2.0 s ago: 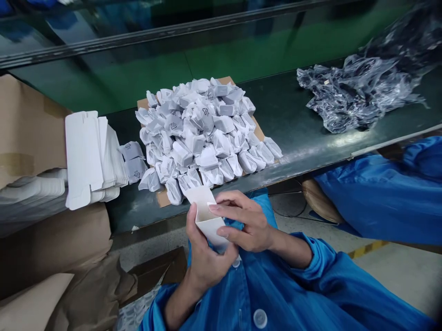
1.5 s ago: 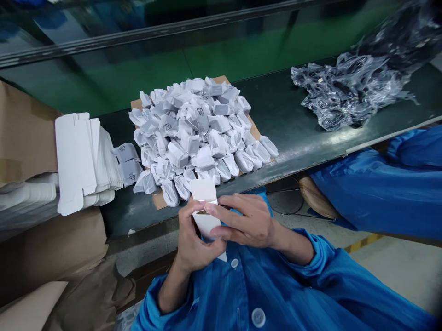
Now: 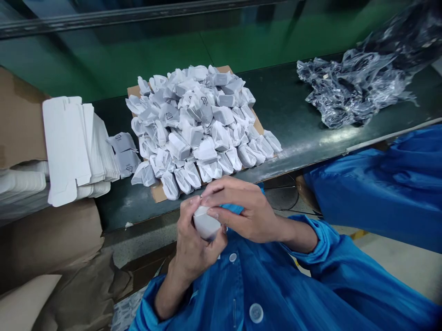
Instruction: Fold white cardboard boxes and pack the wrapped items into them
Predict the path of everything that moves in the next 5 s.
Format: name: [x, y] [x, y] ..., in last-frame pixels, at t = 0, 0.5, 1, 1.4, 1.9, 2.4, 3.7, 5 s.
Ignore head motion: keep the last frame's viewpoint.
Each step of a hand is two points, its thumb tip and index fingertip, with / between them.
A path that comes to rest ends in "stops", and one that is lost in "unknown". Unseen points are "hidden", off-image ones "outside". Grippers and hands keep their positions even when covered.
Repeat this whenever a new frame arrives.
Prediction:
white cardboard box: [207, 223] [195, 229] [176, 212] [195, 222] [192, 223] [194, 217] [196, 230] [201, 264]
item in white wrapper: hidden hidden hidden hidden hidden [242, 134] [211, 206] [229, 251]
left hand: [223, 223]/[196, 199] [205, 225]/[174, 213] [188, 225]/[121, 213] [198, 226]/[184, 202] [202, 223]/[179, 202] [201, 215]/[179, 197] [210, 218]/[197, 202] [220, 247]/[225, 244]
right hand: [209, 214]/[204, 213] [209, 244]/[201, 216] [210, 217]/[198, 206] [216, 226]/[209, 203] [224, 149]/[214, 123] [240, 148]/[243, 118] [216, 216]/[220, 206] [233, 247]/[234, 252]

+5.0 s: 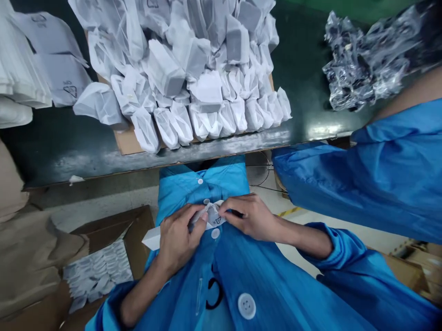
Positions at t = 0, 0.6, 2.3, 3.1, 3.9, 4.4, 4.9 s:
white cardboard box: [181, 228] [181, 214] [324, 54] stops
white cardboard box: [8, 60] [8, 60] hidden [166, 130] [202, 154] [129, 127] [193, 144]
left hand: [204, 212]/[208, 210] [200, 215]/[203, 189] unknown
right hand: [220, 213]/[219, 218] [214, 239]/[197, 218] [248, 107]/outside [204, 157]/[196, 82] [226, 154]/[213, 118] unknown

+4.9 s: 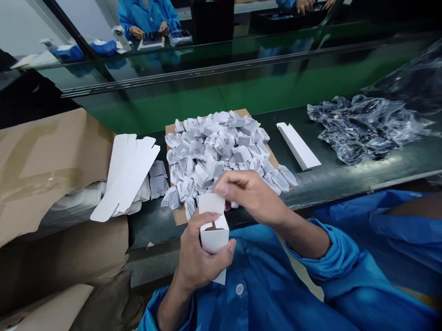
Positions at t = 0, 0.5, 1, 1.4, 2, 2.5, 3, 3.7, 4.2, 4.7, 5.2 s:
white cardboard box: [214, 234] [211, 233] [213, 238] [180, 247] [186, 226] [166, 230] [198, 217] [185, 237] [194, 233] [195, 239] [185, 224]
item in white wrapper: hidden hidden hidden hidden hidden [209, 161] [236, 193] [209, 211] [211, 210] [206, 216] hidden
left hand: [228, 238]/[213, 217] [227, 228]/[178, 202] [224, 238]/[204, 205] [183, 229]/[150, 221] [183, 233]/[169, 218] [180, 234]/[145, 219] [202, 229]/[193, 213] [197, 230]/[220, 226] [207, 227]/[222, 224] [204, 227]/[223, 224] [202, 221]/[199, 215]
right hand: [219, 184]/[221, 200] [207, 217]/[206, 211] [215, 235]/[214, 229] [206, 279]/[203, 215] [171, 161]/[179, 148] [215, 157]/[210, 147] [236, 209]/[240, 165] [216, 213]/[205, 211] [219, 208]/[209, 211] [207, 212]/[202, 216] [200, 228]/[188, 207]

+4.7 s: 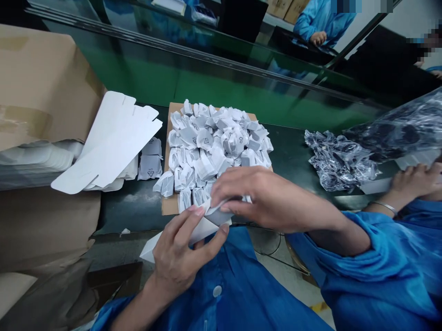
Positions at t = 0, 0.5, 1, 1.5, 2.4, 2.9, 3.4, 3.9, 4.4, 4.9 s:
white cardboard box: [185, 234] [181, 216] [346, 152] [324, 161] [298, 172] stops
white cardboard box: [110, 148] [110, 148] [110, 129] [110, 109] [219, 210] [218, 222] [186, 217] [195, 240] [197, 239] [195, 245]
left hand: [199, 223]/[228, 224] [200, 216]/[207, 210] unknown
right hand: [220, 209]/[213, 212] [207, 225]/[197, 199] [401, 140]/[379, 145] [282, 154]/[276, 136] [234, 229]/[231, 195] [242, 227]/[236, 207] [209, 259]/[211, 218] [240, 186]/[229, 199] [215, 222]/[211, 223] [212, 250]/[203, 233]

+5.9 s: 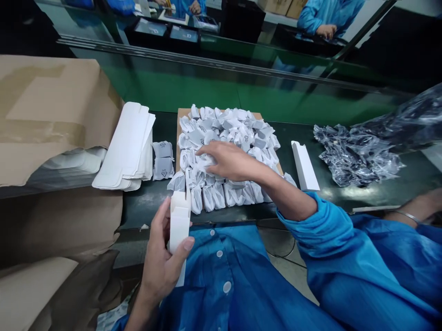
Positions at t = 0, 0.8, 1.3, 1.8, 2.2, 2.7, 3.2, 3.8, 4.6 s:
white cardboard box: [180, 234] [203, 225] [210, 246] [202, 237] [195, 229] [260, 200] [324, 172] stops
white cardboard box: [119, 145] [119, 145] [119, 145] [119, 145] [119, 145] [119, 145] [127, 142] [231, 216] [246, 177]
item in white wrapper: [206, 161] [249, 226] [251, 241] [229, 228] hidden hidden hidden hidden hidden
left hand: [187, 234]/[165, 200] [208, 236]/[222, 217] [213, 258]/[239, 265] [210, 244]/[235, 241] [216, 226]/[227, 219] [167, 142]/[123, 99] [135, 155]/[133, 154] [200, 226]/[191, 189] [197, 265]/[169, 209]
right hand: [209, 166]/[197, 155] [251, 239]/[251, 219] [264, 235]/[251, 246] [244, 247]/[223, 228] [230, 230]/[215, 213] unknown

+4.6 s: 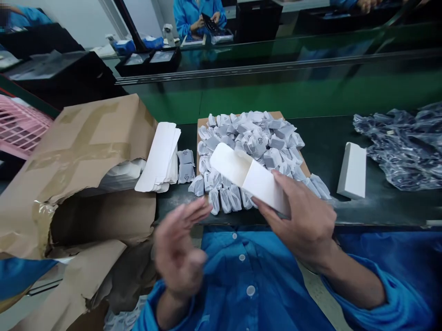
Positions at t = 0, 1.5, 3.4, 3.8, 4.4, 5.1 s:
white cardboard box: [254, 178] [224, 230] [225, 232] [217, 228] [223, 230] [217, 224]
item in white wrapper: hidden hidden [275, 179] [251, 221] [244, 213] [236, 203]
left hand: [203, 253]/[182, 205] [235, 229]/[214, 196] [229, 241]/[229, 216] [226, 235]/[242, 233] [221, 233]/[251, 230] [220, 228]/[231, 218]
right hand: [255, 201]/[264, 177] [225, 217]/[222, 215] [273, 181]/[271, 163] [266, 233]/[254, 206] [251, 215]/[246, 211] [231, 208]/[236, 199]

